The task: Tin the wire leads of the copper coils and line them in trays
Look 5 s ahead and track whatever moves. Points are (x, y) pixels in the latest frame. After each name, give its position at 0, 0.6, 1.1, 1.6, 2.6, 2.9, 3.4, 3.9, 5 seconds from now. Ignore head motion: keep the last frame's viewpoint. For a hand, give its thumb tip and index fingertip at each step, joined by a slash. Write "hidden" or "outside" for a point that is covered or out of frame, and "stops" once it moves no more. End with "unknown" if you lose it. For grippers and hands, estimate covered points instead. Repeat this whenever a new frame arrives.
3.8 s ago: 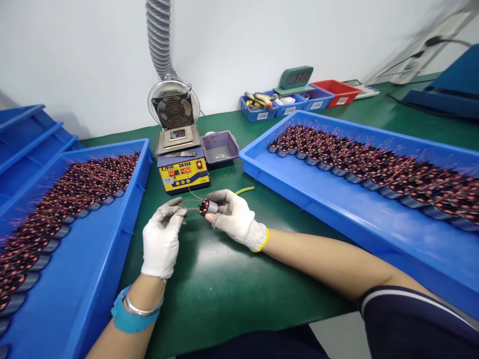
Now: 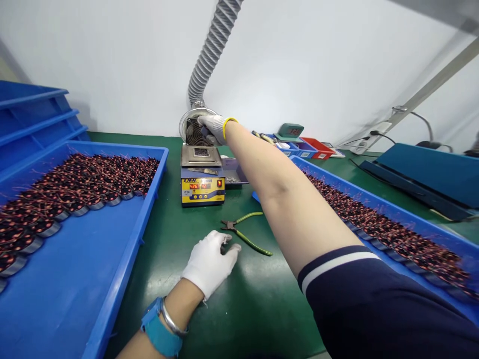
copper coil with wire leads: hidden (252, 162) (277, 167) (299, 189) hidden hidden hidden hidden hidden
copper coil with wire leads: hidden hidden hidden hidden hidden hidden (139, 264) (241, 237) (235, 233)
left hand: (235, 245)/(232, 238) (235, 246)/(231, 239) (237, 246)/(231, 241) (239, 247)/(231, 241) (30, 351)/(43, 306) outside (161, 277)/(151, 255) (204, 199)/(204, 204) (216, 227)/(208, 240)

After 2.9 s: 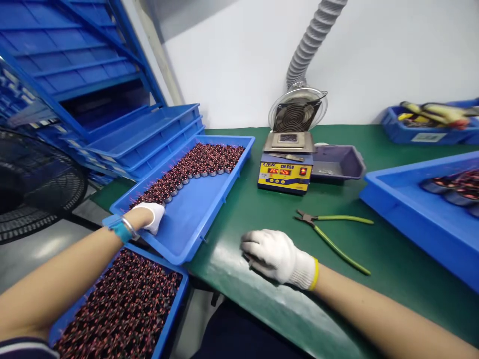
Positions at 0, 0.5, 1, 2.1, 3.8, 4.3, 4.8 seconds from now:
copper coil with wire leads: hidden (222, 206) (313, 223) (305, 216) hidden hidden (314, 114)
left hand: (154, 230)/(160, 225) (233, 218)/(229, 206) (274, 172)/(276, 181) (283, 201)/(275, 214) (308, 240)/(306, 237) (308, 239)/(306, 230) (307, 238)/(306, 230)
right hand: (251, 256)/(245, 250) (264, 257)/(261, 226) (302, 227)/(307, 202) (296, 224)/(304, 204) unknown

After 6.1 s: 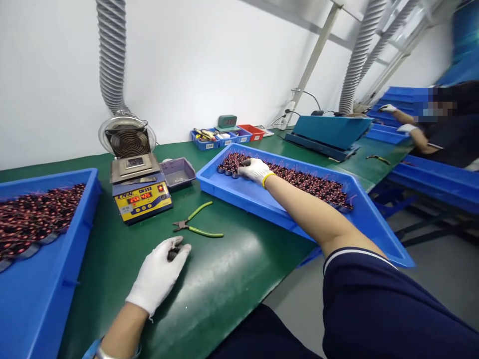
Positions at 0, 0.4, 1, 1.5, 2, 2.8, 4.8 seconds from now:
copper coil with wire leads: hidden hidden hidden hidden outside (170, 203) (133, 137)
left hand: (187, 244)/(183, 238) (187, 244)/(181, 239) (146, 356)/(138, 318) outside (8, 311)/outside (134, 232)/(139, 222) (173, 236)/(165, 226)
right hand: (236, 169)/(239, 166) (240, 178)/(249, 172) unknown

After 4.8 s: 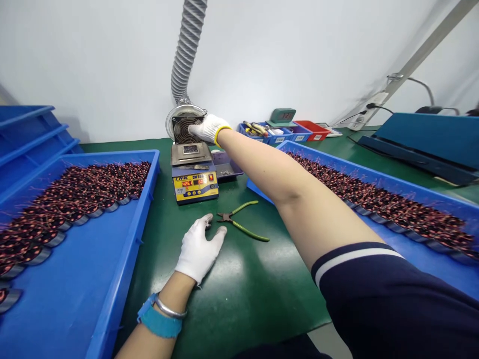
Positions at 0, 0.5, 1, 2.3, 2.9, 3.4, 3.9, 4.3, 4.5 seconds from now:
copper coil with wire leads: (196, 125) (213, 127) (233, 130) hidden hidden hidden hidden hidden hidden
copper coil with wire leads: hidden hidden hidden outside (112, 257) (223, 194) (198, 124) (181, 124) (181, 127)
left hand: (221, 227)/(212, 215) (221, 227)/(212, 215) (222, 228)/(212, 216) (11, 297)/outside (121, 257)/(109, 254) (168, 215)/(154, 198) (208, 215)/(193, 204) (210, 218)/(198, 206) (210, 218)/(198, 206)

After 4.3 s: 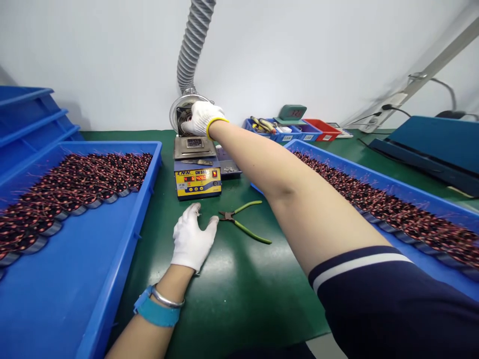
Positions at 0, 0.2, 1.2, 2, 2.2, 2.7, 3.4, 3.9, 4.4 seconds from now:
copper coil with wire leads: (186, 115) (186, 118) (207, 112) (335, 193) hidden hidden hidden hidden hidden
copper coil with wire leads: hidden hidden hidden hidden hidden outside (206, 267) (231, 201) hidden
left hand: (212, 216)/(200, 203) (212, 216)/(200, 203) (212, 216)/(200, 203) (225, 233)/(201, 211) (233, 308)/(213, 259) outside (184, 274)/(200, 220) (162, 208)/(176, 204) (208, 212)/(200, 205)
right hand: (183, 122)/(193, 116) (183, 125)/(193, 119) (202, 105)/(213, 115) (327, 200)/(334, 192) unknown

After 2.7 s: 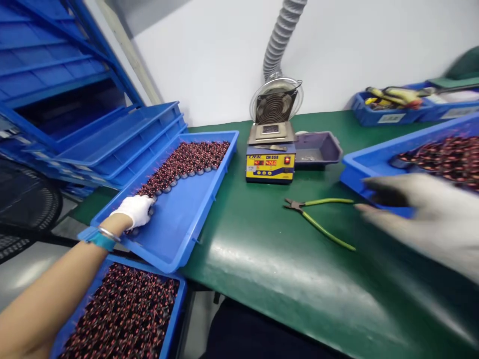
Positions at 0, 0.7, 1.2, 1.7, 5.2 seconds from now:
copper coil with wire leads: (150, 209) (263, 230) (300, 184) hidden (330, 119)
left hand: (151, 211)/(155, 202) (244, 228)/(264, 191) (234, 178)/(244, 180) (273, 193)/(266, 188) (283, 206)/(275, 195)

